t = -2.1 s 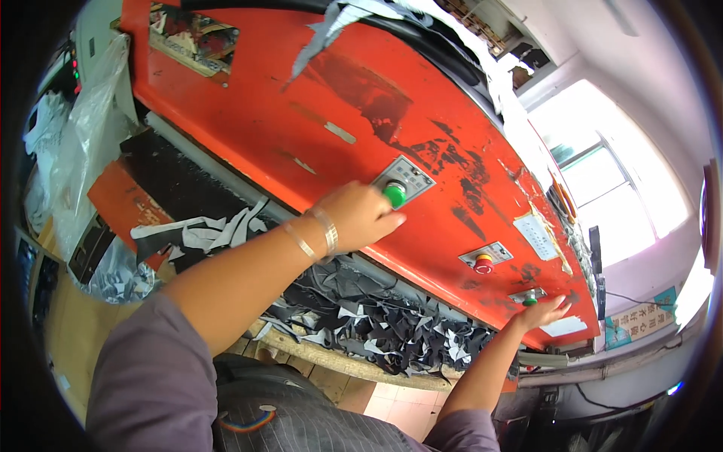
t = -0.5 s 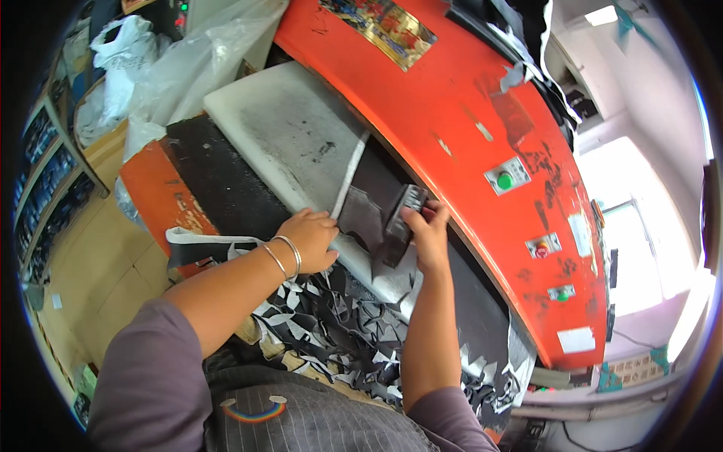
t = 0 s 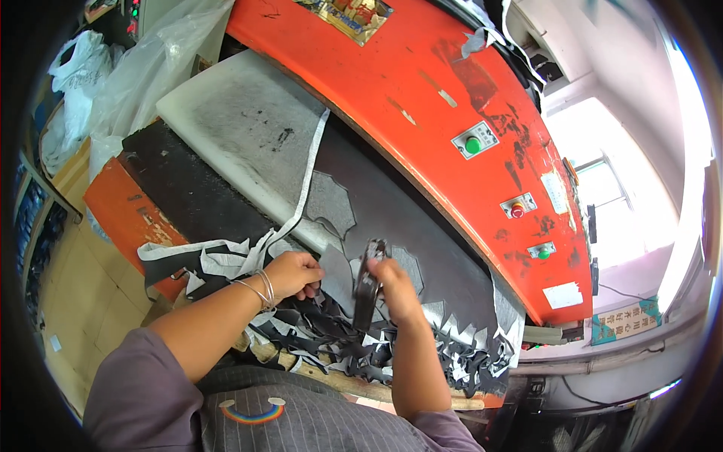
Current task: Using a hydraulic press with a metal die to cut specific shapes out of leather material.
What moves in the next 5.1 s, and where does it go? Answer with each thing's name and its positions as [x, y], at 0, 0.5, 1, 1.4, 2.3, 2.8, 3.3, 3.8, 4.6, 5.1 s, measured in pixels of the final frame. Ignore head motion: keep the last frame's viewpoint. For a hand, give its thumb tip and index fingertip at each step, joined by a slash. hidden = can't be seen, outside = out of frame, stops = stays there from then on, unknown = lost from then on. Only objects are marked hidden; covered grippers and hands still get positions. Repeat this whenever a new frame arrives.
angular metal cutting die: [368, 282] [379, 228] [375, 225] [377, 229] [378, 230] [378, 227] hidden hidden [390, 220] [383, 256]
grey-backed cut leather piece: [336, 275] [296, 289] [301, 272] [304, 259] stops
left hand: [321, 273]/[318, 277] [269, 282]/[258, 285] [343, 277]/[340, 262] [348, 287]/[346, 267] [350, 287]/[348, 267] [349, 287]/[348, 267] [480, 227]/[466, 225] [334, 362]/[319, 358] [354, 294]/[342, 291] [362, 266]/[356, 242]
right hand: [371, 258]/[362, 265] [385, 200]/[394, 224] [379, 249]/[412, 212] [369, 263]/[397, 218] [370, 262]/[397, 222] [370, 260]/[399, 219] [575, 308]/[576, 313] [421, 361]/[429, 349] [369, 271]/[388, 253] [373, 270]/[371, 258]

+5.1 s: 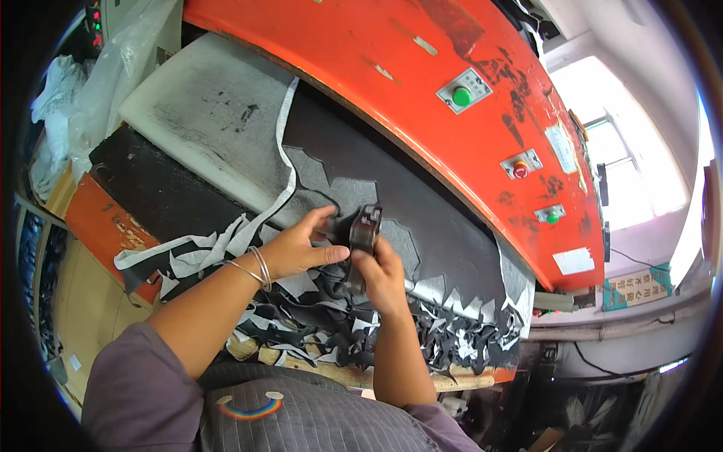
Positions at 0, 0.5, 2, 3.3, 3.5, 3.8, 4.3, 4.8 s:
angular metal cutting die: [364, 240] [418, 228] [407, 202] [406, 198] [408, 200] [407, 212] stops
white cutting board: [299, 181] [299, 181] [299, 181] [299, 181] [308, 202] [324, 222] stops
black leather sheet: [412, 198] [412, 198] [412, 198] [412, 198] [399, 169] [444, 215] stops
black cut leather piece: [339, 232] [275, 283] [259, 253] [259, 253] [259, 253] hidden hidden hidden
left hand: [341, 254]/[335, 224] [275, 270]/[263, 260] [374, 216]/[374, 183] [371, 215]/[371, 181] [373, 217]/[374, 183] [387, 204]/[387, 183] [496, 201]/[475, 202] [366, 371]/[354, 367]
right hand: [355, 256]/[353, 242] [415, 258]/[415, 250] [411, 237]/[431, 210] [410, 234]/[429, 206] [412, 235]/[432, 207] [487, 250]/[503, 237] [588, 273]/[598, 278] [356, 399]/[365, 378]

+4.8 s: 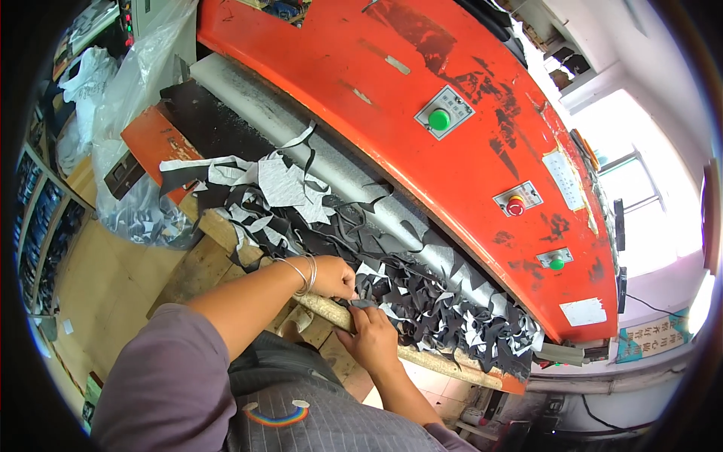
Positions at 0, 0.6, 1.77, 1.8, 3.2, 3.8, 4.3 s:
angular metal cutting die: [413, 169] [413, 169] [445, 201] [443, 199] [448, 211] stops
black cut leather piece: hidden hidden [410, 161] [411, 160] [340, 153] stops
left hand: [356, 297]/[345, 296] [388, 232]/[380, 229] [406, 163]/[395, 144] [406, 163]/[396, 145] [413, 211]/[413, 201] [418, 226]/[421, 215] [413, 207]/[420, 197]
right hand: [340, 333]/[354, 307] [395, 220]/[410, 202] [434, 209]/[450, 203] [433, 208]/[448, 200] [461, 220]/[463, 226] [455, 226]/[460, 221] [447, 242]/[455, 222]

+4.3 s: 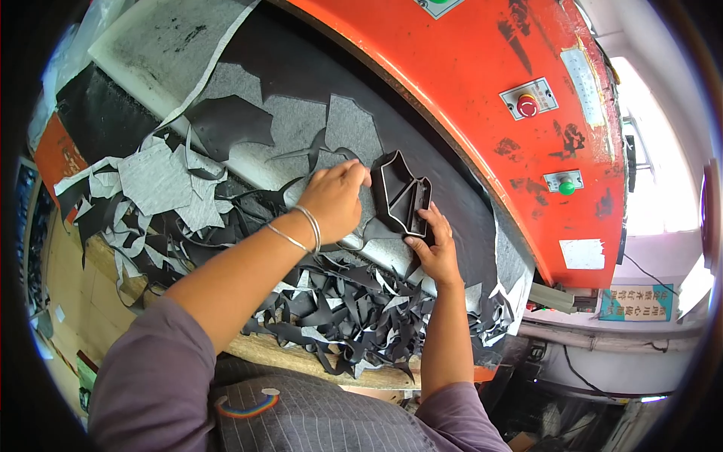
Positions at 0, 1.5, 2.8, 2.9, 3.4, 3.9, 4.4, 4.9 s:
angular metal cutting die: [402, 194] [402, 199] hidden hidden hidden [421, 208] [426, 216] [440, 291]
left hand: [350, 198]/[361, 182] [346, 192]/[362, 180] [437, 72]/[371, 74] [398, 206]/[334, 214] [316, 358]/[300, 358] [372, 263]/[367, 259] [394, 262]/[393, 189] [316, 296]/[326, 282]
right hand: [404, 240]/[419, 212] [406, 245]/[431, 210] [607, 296]/[617, 303] [568, 315]/[585, 313] [308, 379]/[319, 362] [385, 276]/[410, 245] [413, 237]/[438, 208] [425, 312]/[440, 284]

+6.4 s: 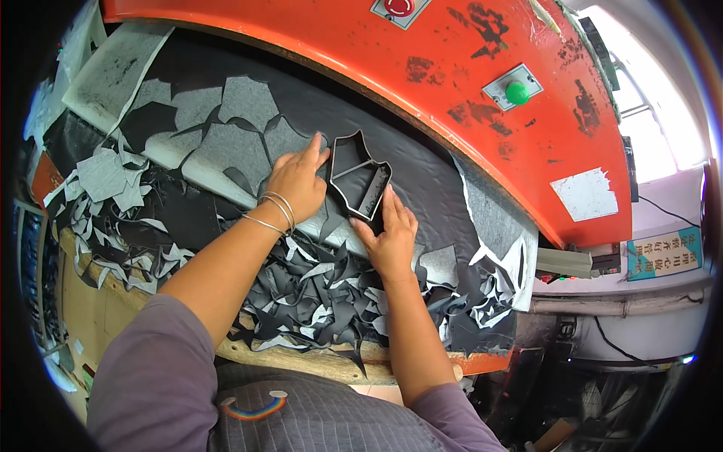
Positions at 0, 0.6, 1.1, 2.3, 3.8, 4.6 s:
angular metal cutting die: [359, 175] [358, 195] [363, 189] [361, 196] [354, 202] [354, 202]
left hand: [311, 180]/[313, 134] [307, 185]/[306, 134] [311, 191]/[316, 143] [311, 190]/[317, 148] [270, 160]/[279, 137] [258, 356]/[251, 354]
right hand: [351, 223]/[389, 187] [348, 167]/[340, 166] [390, 192]/[393, 189] [370, 238]/[398, 200] [406, 231]/[449, 203] [265, 382]/[274, 359]

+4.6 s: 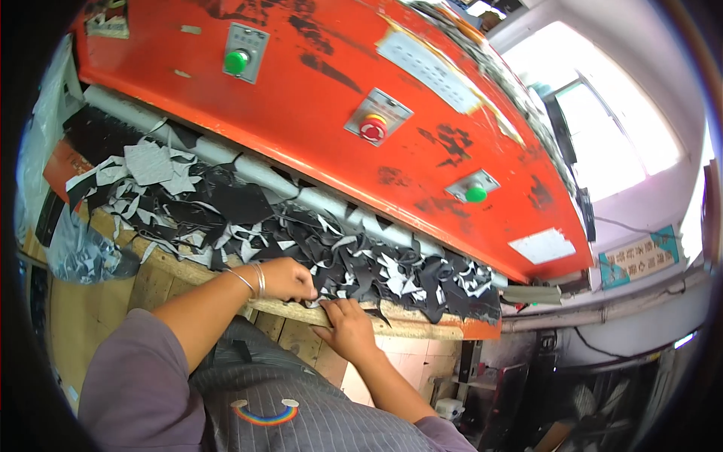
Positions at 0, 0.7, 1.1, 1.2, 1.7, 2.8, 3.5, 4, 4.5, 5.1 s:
angular metal cutting die: [369, 188] [369, 188] [379, 175] [388, 180] [407, 278] stops
metal cutting die with wide crossbar: [559, 128] [559, 128] [559, 128] [559, 128] [559, 128] [522, 69] [516, 160] [434, 194] [427, 198] [415, 195]
black cut leather piece: hidden hidden hidden hidden [373, 216] [281, 226] stops
left hand: [316, 291]/[307, 296] [342, 263]/[331, 272] [353, 173]/[343, 170] [363, 179]/[350, 167] [365, 224]/[371, 217] [356, 255]/[354, 225] [371, 230]/[370, 222] [394, 226]/[395, 220] [388, 228]/[392, 220] [388, 229]/[389, 213]
right hand: [315, 327]/[324, 301] [368, 236]/[375, 208] [373, 203]/[383, 171] [379, 210]/[393, 176] [407, 290]/[403, 261] [517, 68]/[531, 73] [520, 195]/[517, 191] [446, 220]/[440, 217] [428, 209]/[427, 196] [420, 203]/[422, 185]

